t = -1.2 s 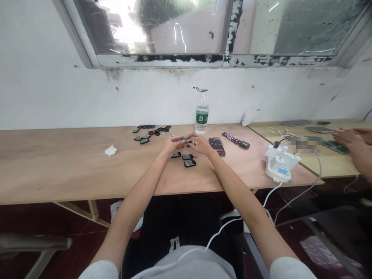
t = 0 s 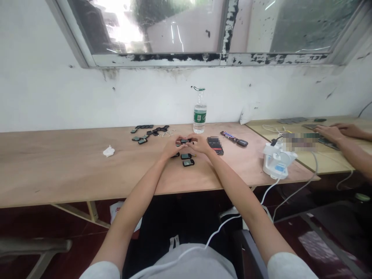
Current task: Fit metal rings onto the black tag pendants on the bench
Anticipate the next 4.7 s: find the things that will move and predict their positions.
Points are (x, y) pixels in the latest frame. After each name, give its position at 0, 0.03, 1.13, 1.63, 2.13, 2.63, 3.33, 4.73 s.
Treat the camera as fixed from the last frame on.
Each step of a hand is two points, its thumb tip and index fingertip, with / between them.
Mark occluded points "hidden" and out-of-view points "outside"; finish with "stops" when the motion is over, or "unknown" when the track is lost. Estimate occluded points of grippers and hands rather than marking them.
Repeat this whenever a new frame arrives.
black tag pendant: (176, 155) (176, 155) (176, 155) (176, 155) (176, 155) (176, 155) (175, 154) (179, 146)
left hand: (189, 145)/(186, 140) (189, 145)/(186, 140) (186, 149)/(182, 148) (185, 150)/(183, 148) (185, 149)/(182, 149) (186, 145)/(184, 144) (176, 157)/(174, 154) (182, 151)/(181, 149)
right hand: (185, 143)/(184, 140) (185, 143)/(184, 140) (195, 157)/(191, 155) (189, 142)/(189, 140) (185, 151)/(186, 145) (187, 150)/(186, 148) (204, 148)/(200, 147) (185, 141)/(186, 140)

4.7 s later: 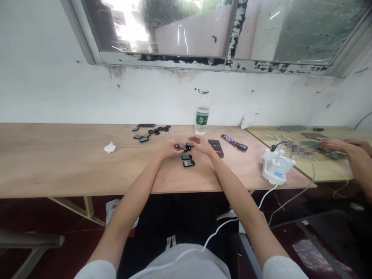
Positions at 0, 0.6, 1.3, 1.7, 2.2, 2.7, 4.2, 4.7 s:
left hand: (183, 151)/(182, 149) (184, 151)/(183, 150) (184, 150)/(182, 149) (184, 149)/(183, 149) (181, 149)/(180, 148) (177, 154)/(174, 152) (186, 157)/(184, 157) (186, 157)/(184, 157)
right hand: (187, 142)/(188, 141) (188, 141)/(188, 140) (186, 142)/(188, 143) (184, 146)/(187, 144) (187, 144)/(187, 143) (202, 147)/(199, 146) unknown

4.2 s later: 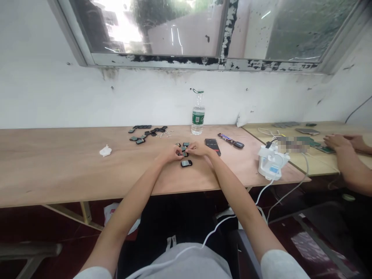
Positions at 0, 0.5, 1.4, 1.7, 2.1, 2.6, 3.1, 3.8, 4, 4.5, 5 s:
black tag pendant: (186, 164) (186, 164) (186, 164) (187, 162) (186, 161) (180, 148) (181, 146) (183, 147) (185, 148) (189, 151) (189, 152)
left hand: (183, 157)/(181, 158) (183, 157)/(181, 158) (185, 156)/(183, 155) (188, 165)/(185, 161) (187, 166)/(186, 162) (181, 152)/(181, 150) (180, 150)/(179, 150) (183, 149)/(182, 146) (180, 147)/(181, 144) (178, 145)/(178, 144) (158, 132)/(161, 135)

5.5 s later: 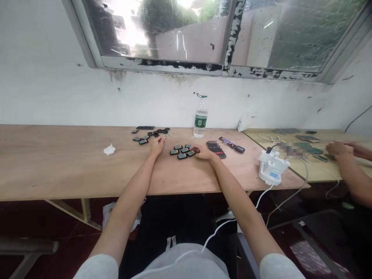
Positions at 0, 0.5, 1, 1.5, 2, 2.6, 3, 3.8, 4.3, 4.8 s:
black tag pendant: (191, 153) (191, 154) (189, 148) (188, 149) (186, 150) (187, 151) (184, 148) (168, 147) hidden hidden
left hand: (164, 138)/(166, 140) (167, 139)/(168, 143) (184, 148)/(185, 145) (188, 155)/(186, 153) (187, 156)/(185, 154) (187, 156)/(184, 154) (184, 152)/(182, 150) (169, 149)/(167, 149) (178, 145)/(177, 145) (184, 152)/(184, 149)
right hand: (197, 156)/(189, 151) (196, 157)/(190, 151) (192, 151)/(194, 147) (188, 154)/(189, 150) (187, 156)/(189, 152) (187, 156)/(190, 151) (190, 146)/(192, 146) (193, 149)/(190, 145) (190, 147)/(189, 143) (185, 150)/(186, 146)

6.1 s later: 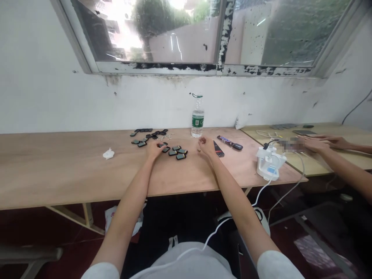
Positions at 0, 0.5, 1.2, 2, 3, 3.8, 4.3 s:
left hand: (166, 146)/(164, 146) (164, 147)/(160, 149) (176, 153)/(184, 154) (183, 155)/(185, 155) (182, 155)/(184, 156) (184, 151)/(183, 154) (181, 161)/(180, 160)
right hand: (199, 142)/(198, 141) (202, 150)/(199, 149) (191, 154)/(186, 153) (189, 155)/(189, 153) (190, 150)/(188, 149) (198, 141)/(196, 143) (183, 160)/(184, 159)

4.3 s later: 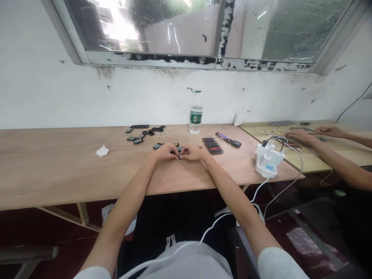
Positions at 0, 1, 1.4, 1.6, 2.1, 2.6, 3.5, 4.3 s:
black tag pendant: (161, 146) (161, 146) (169, 148) (169, 149) (169, 149) (178, 146) stops
left hand: (178, 159)/(178, 157) (184, 156)/(183, 155) (173, 149)/(172, 150) (172, 152)/(172, 151) (171, 151)/(171, 149) (179, 150)/(177, 149) stops
right hand: (180, 158)/(182, 157) (188, 147)/(189, 146) (194, 147)/(193, 147) (195, 144)/(194, 145) (186, 146)/(187, 147) (180, 150)/(182, 147) (181, 152)/(183, 148) (181, 148)/(180, 145)

